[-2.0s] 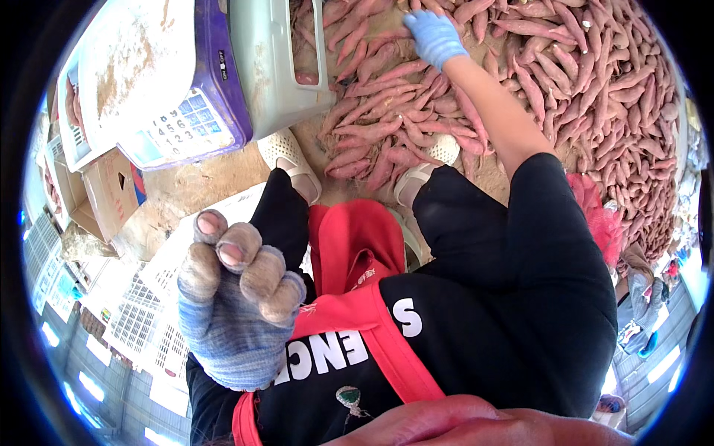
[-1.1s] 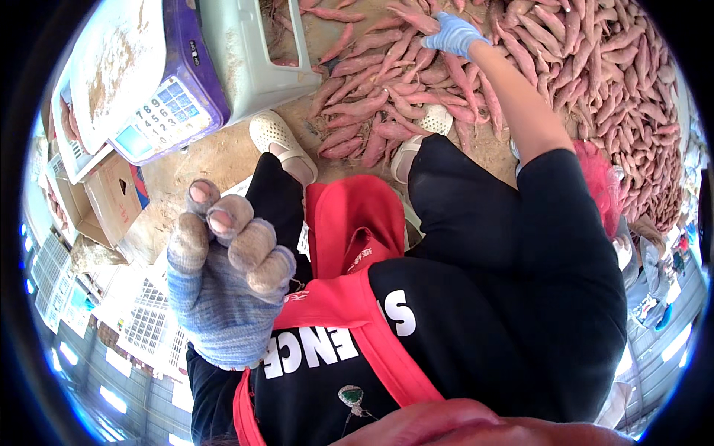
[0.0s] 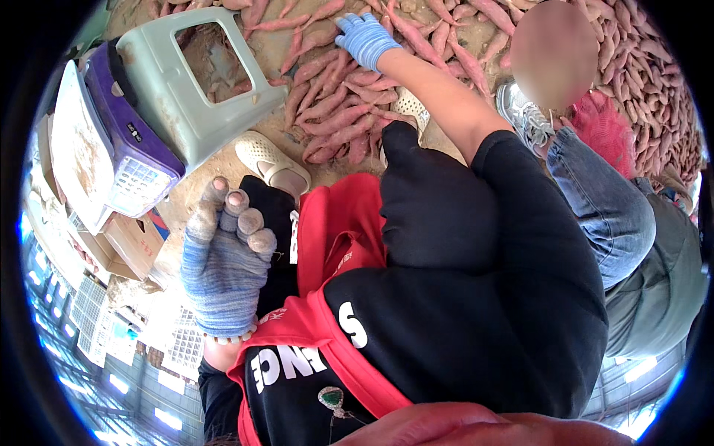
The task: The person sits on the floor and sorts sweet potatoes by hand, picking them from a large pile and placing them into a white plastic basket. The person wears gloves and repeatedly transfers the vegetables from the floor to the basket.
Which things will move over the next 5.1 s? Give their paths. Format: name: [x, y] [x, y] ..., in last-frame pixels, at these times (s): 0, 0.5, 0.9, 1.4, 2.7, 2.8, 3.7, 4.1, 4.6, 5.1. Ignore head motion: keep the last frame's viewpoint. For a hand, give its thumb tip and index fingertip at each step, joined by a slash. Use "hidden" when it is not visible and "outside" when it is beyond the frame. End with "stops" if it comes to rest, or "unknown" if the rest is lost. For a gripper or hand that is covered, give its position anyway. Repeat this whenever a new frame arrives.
bunch of large long sweet potatoes: hidden hidden hidden hidden [259, 116] [248, 113] [214, 146] [194, 168] [192, 163] [207, 156]
small pink sweet potato: hidden hidden hidden hidden hidden hidden [418, 66] [380, 64] [383, 66] [375, 79]
left hand: [195, 215]/[216, 179] [195, 218]/[215, 186] [200, 214]/[220, 184] [197, 228]/[215, 193] [241, 94]/[277, 70] [222, 91]/[253, 61] unknown
right hand: [348, 42]/[342, 36] [391, 34]/[405, 30] [411, 58]/[422, 35] [392, 108]/[395, 81] [326, 89]/[314, 52] [400, 40]/[400, 43] [421, 89]/[434, 86] [408, 61]/[408, 56] [410, 68]/[408, 62] [390, 95]/[401, 86]

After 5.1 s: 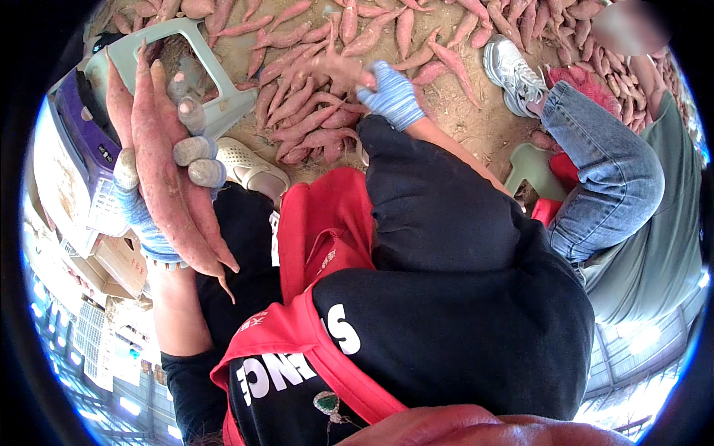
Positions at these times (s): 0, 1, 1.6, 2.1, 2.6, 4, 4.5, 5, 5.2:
bunch of large long sweet potatoes: [165, 167] [185, 168] [189, 241] [218, 377] [313, 351] hidden hidden hidden hidden
bunch of slender sweet potatoes: hidden [375, 35] [413, 25] outside [95, 292] [228, 379] [258, 383] [267, 396] [268, 392]
left hand: [126, 128]/[123, 58] [150, 142]/[141, 73] [144, 242]/[113, 123] [203, 395]/[185, 373] [308, 365]/[295, 349] [327, 345]/[318, 340] [274, 386]/[261, 368] [272, 393]/[254, 375] [270, 388]/[253, 369]
right hand: [361, 86]/[372, 75] [390, 56]/[402, 44] [410, 50]/[428, 40] outside [124, 310]/[110, 245] [237, 382]/[230, 371] [271, 376]/[252, 374] [278, 398]/[261, 408] [279, 396]/[257, 404]

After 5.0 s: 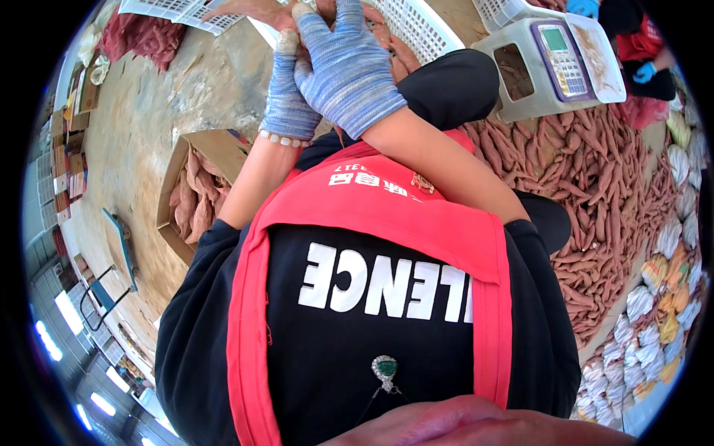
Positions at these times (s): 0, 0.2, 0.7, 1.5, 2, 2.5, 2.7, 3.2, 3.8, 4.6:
bunch of slender sweet potatoes: [292, 20] [293, 24] [261, 48] hidden hidden hidden hidden hidden hidden hidden
left hand: [287, 32]/[325, 18] [290, 32]/[328, 21] [241, 54]/[278, 43] [240, 150]/[236, 143] [541, 78]/[538, 78] [531, 130]/[528, 132] [527, 137]/[526, 140] [528, 115]/[522, 117] [510, 134]/[501, 134] [503, 138]/[492, 131]
right hand: [297, 41]/outside [300, 45]/outside [326, 63]/[328, 24] [507, 95]/[512, 89] [541, 172]/[536, 171] [505, 154]/[506, 154] [499, 144]/[501, 142] [520, 167]/[527, 167] [506, 154]/[503, 156] [530, 185]/[532, 185]

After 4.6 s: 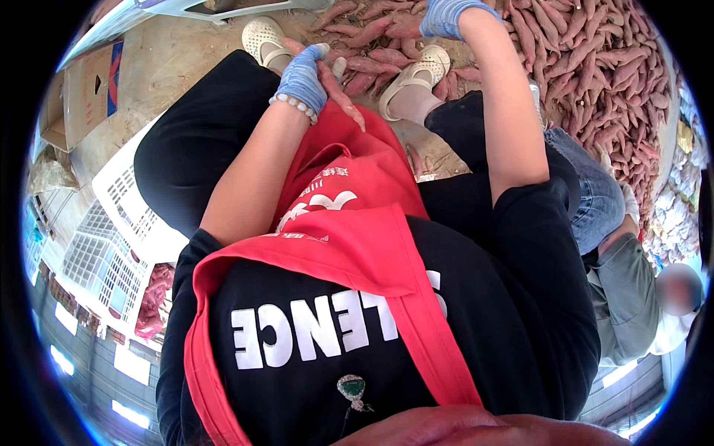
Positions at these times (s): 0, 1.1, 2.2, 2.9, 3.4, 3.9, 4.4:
bunch of thin pointed sweet potatoes: [328, 80] [326, 70] [320, 55] [320, 58] [322, 69] [345, 87] [344, 88]
left hand: [329, 45]/[321, 46] [325, 49]/[330, 53] [340, 55]/[340, 50] [321, 39]/[323, 41] [320, 51]/[323, 56] [354, 78]/[350, 81] [350, 78]/[347, 82]
right hand: [426, 28]/[434, 18] [407, 52]/[409, 50] [399, 47]/[414, 45] [381, 54]/[384, 44] [418, 21]/[428, 14] [358, 11]/[357, 4] [339, 31]/[337, 27]

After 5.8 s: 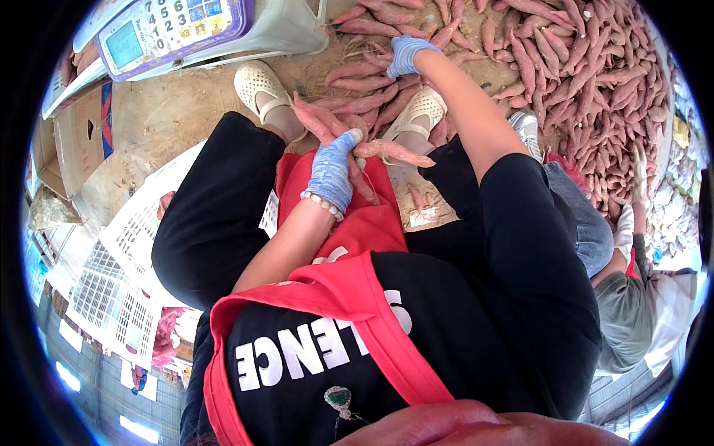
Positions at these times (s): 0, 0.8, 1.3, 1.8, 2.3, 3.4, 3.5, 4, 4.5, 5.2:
bunch of thin pointed sweet potatoes: [351, 140] [352, 141] [361, 126] [200, 272] [302, 351] hidden hidden hidden hidden hidden
bunch of plump sweet potatoes: hidden hidden hidden hidden hidden [332, 160] [332, 175] [373, 134] [285, 203] [263, 214]
left hand: [354, 134]/[351, 133] [356, 135]/[352, 132] [367, 119]/[363, 111] [191, 286]/[197, 257] [300, 348]/[302, 344] [265, 257]/[257, 190] [274, 206]/[266, 150] [260, 173]/[231, 128] [230, 206]/[263, 162] [211, 217]/[234, 185]
right hand: [396, 70]/[399, 51] [404, 59]/[406, 35] [439, 50]/[440, 33] [479, 65]/[454, 30] [387, 18]/[379, 8] [348, 181]/[303, 121] [348, 192]/[305, 127] [382, 158]/[359, 92] [254, 181]/[254, 137] [244, 228]/[224, 208]

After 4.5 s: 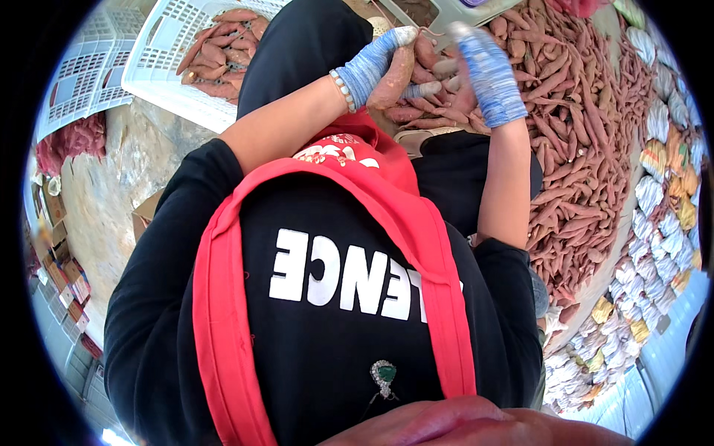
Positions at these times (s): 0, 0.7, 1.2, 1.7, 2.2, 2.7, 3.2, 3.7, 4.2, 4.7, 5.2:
bunch of plump sweet potatoes: [415, 67] [407, 55] [147, 184] hidden hidden hidden hidden hidden hidden hidden hidden
bunch of short sweet potatoes: hidden hidden hidden hidden hidden [434, 92] [436, 89] [464, 84] [454, 73] [458, 57] [452, 65]
left hand: [412, 29]/[437, 42] [390, 20]/[426, 28] [101, 178]/[153, 150] [228, 282]/[240, 283] [236, 67]/[244, 66] [428, 50]/[429, 59] [429, 78]/[425, 81] [407, 113]/[406, 95] [409, 97]/[406, 104] [414, 69]/[412, 80] [411, 85]/[407, 91]
right hand: [452, 36]/[449, 31] [460, 33]/[454, 22] [463, 33]/[456, 24] [417, 53]/[417, 45] [526, 85]/[524, 86] [421, 108]/[431, 94] [413, 114]/[424, 102] [421, 116]/[414, 114] [436, 94]/[442, 91] [405, 96]/[407, 103] [455, 111]/[461, 105]

